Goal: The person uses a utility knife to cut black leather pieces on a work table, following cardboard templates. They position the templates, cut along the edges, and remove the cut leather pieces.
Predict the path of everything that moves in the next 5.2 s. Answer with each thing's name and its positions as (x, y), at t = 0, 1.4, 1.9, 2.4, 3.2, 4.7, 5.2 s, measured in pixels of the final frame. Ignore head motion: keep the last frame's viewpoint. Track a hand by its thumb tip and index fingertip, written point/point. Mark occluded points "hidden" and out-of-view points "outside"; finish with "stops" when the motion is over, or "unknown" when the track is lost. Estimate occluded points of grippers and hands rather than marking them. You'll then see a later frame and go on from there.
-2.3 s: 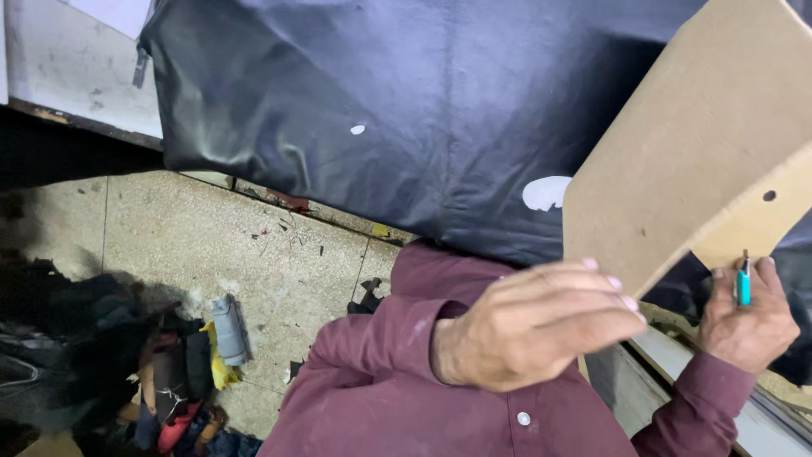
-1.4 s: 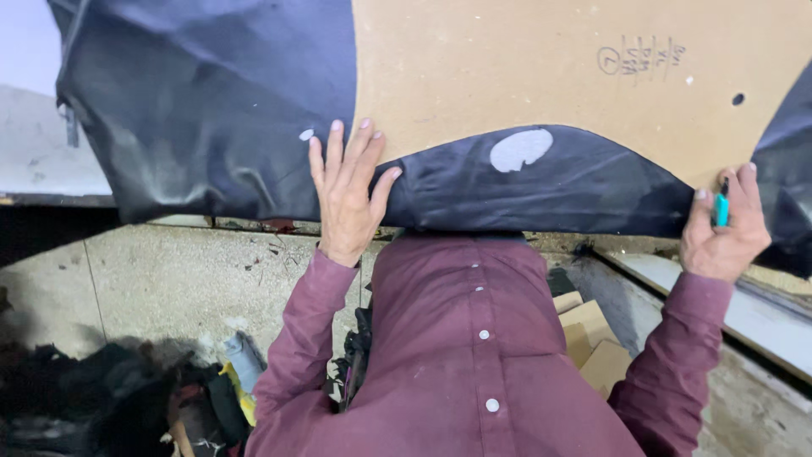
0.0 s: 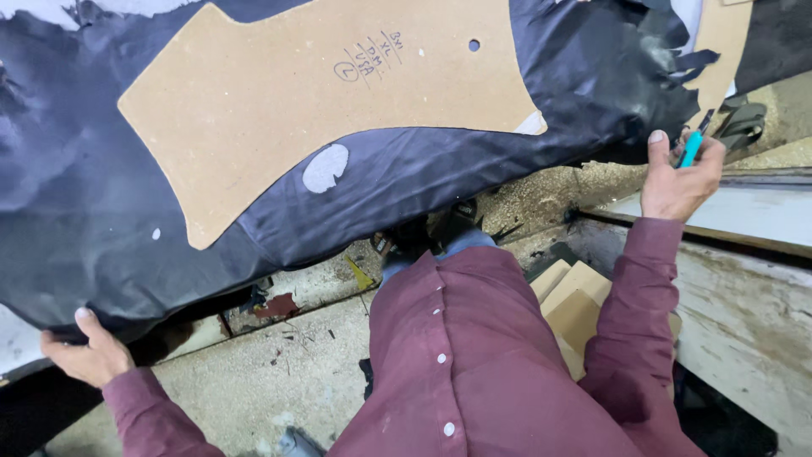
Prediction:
large cardboard template: (336, 83) (336, 82) (335, 94) (337, 87) (338, 77) (348, 73) (257, 98)
teal utility knife: (693, 145) (652, 104) outside outside (533, 126) (533, 101) (346, 127)
black leather hide: (304, 190) (292, 202) (292, 202) (292, 202) (292, 202) (292, 202) (268, 228)
left hand: (80, 313)/(42, 328) (230, 221)/(204, 200) (226, 225)/(201, 202) (229, 226)/(204, 203) (234, 227)/(200, 211) (247, 247)/(166, 241) (147, 301)/(129, 320)
right hand: (657, 140)/(689, 135) (628, 100)/(651, 85) outside unknown

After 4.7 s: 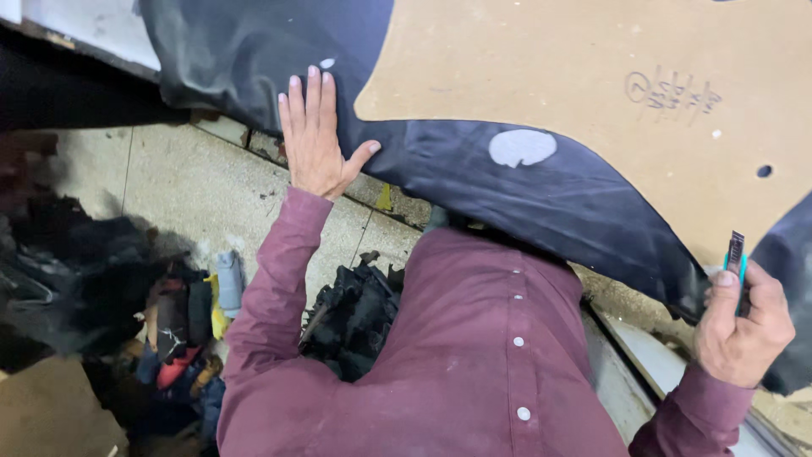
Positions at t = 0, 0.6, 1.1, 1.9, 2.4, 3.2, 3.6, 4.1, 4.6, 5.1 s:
teal utility knife: (735, 258) (573, 135) (596, 114) (589, 116) (587, 117) hidden hidden hidden hidden (686, 296)
black leather hide: (431, 152) (391, 127) (372, 119) (424, 137) stops
left hand: (377, 140)/(322, 76) (247, 100)/(215, 96) (230, 102)/(235, 124) (257, 89)/(218, 82) (336, 112)/(270, 52) (415, 104)/(495, 56) (417, 112)/(484, 61) (494, 115)/(511, 98) (586, 110)/(648, 137) (575, 95)/(641, 128)
right hand: (727, 279)/(735, 271) (568, 142)/(577, 130) (570, 131)/(611, 129) (559, 129)/(601, 127) (560, 129)/(599, 127) (404, 143)/(376, 115) (398, 154)/(377, 119) (528, 174)/(515, 138) (613, 224)/(624, 191) (690, 330)/(705, 302)

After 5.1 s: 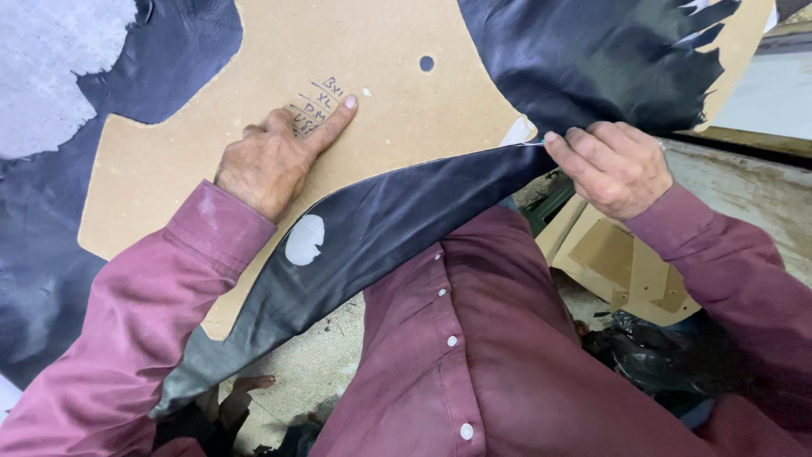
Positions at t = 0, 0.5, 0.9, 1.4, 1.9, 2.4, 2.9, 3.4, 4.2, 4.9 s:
teal utility knife: (538, 143) (563, 134) (574, 137) (454, 192) (358, 200) (341, 209) (334, 206) (331, 197) (324, 152) (322, 116)
left hand: (293, 147)/(352, 104) (294, 141)/(354, 95) (306, 136)/(344, 83) (447, 293)/(429, 257) (426, 242)/(430, 240) (484, 212)/(472, 211) (467, 219)/(459, 220) (447, 241)/(451, 234) (468, 342)/(485, 322) (454, 255)/(447, 250)
right hand: (575, 157)/(550, 135) (601, 150)/(576, 129) (587, 152)/(589, 138) (444, 193)/(442, 178) (361, 209)/(351, 192) (354, 217)/(344, 202) (350, 213)/(341, 200) (347, 203)/(342, 189) (341, 159)/(338, 142) (333, 129)/(329, 115)

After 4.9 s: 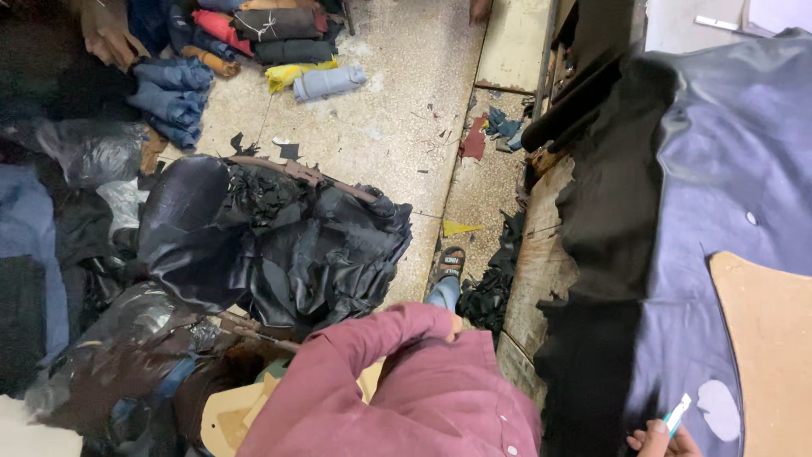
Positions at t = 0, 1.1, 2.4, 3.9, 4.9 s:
teal utility knife: (676, 415) outside hidden outside outside
left hand: (459, 351)/(461, 342) (546, 370)/(559, 366) (753, 402)/outside (765, 428)/outside (737, 424)/outside
right hand: (663, 413)/(666, 413) outside outside outside outside

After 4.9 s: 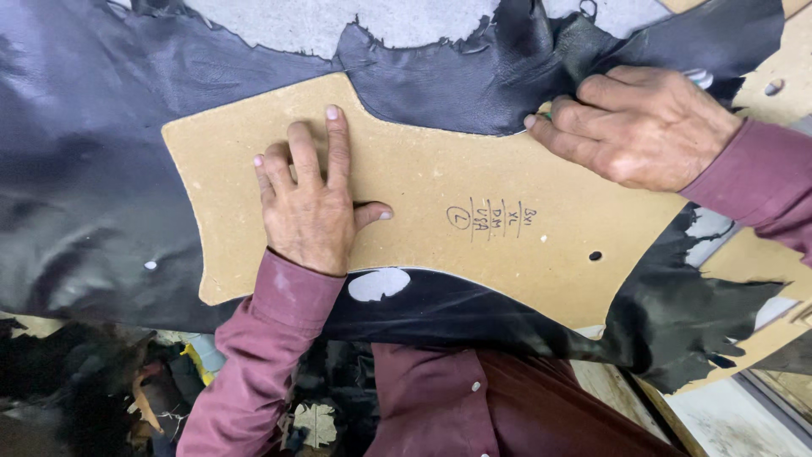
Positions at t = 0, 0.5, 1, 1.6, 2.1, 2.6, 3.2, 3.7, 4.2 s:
teal utility knife: (543, 117) (582, 72) (654, 147) (734, 232) (667, 227) (599, 312) (592, 338) (589, 346) (577, 340)
left hand: (386, 217)/(332, 108) (384, 221)/(333, 114) (383, 213)/(328, 108) (360, 200)/(312, 102) (555, 281)/(609, 211) (544, 280)/(603, 212) (537, 276)/(604, 207) (545, 266)/(602, 215) (573, 309)/(596, 239)
right hand: (586, 135)/(532, 113) (636, 81)/(568, 70) (596, 150)/(581, 105) (743, 266)/(750, 246) (659, 223)/(684, 214) (590, 333)/(608, 317) (585, 363)/(601, 349) (576, 365)/(594, 354) (551, 350)/(571, 344)

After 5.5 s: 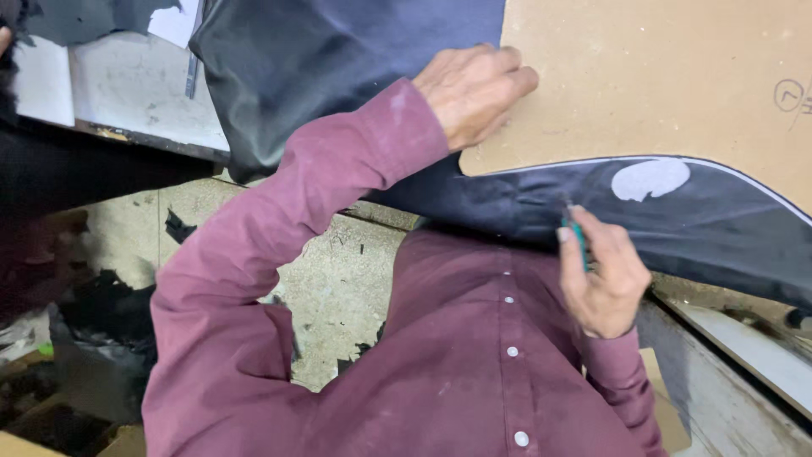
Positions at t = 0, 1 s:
teal utility knife: (574, 231) (571, 148)
left hand: (501, 116)/(526, 85) (574, 3)/outside
right hand: (572, 229)/(583, 208) (567, 158)/(592, 137)

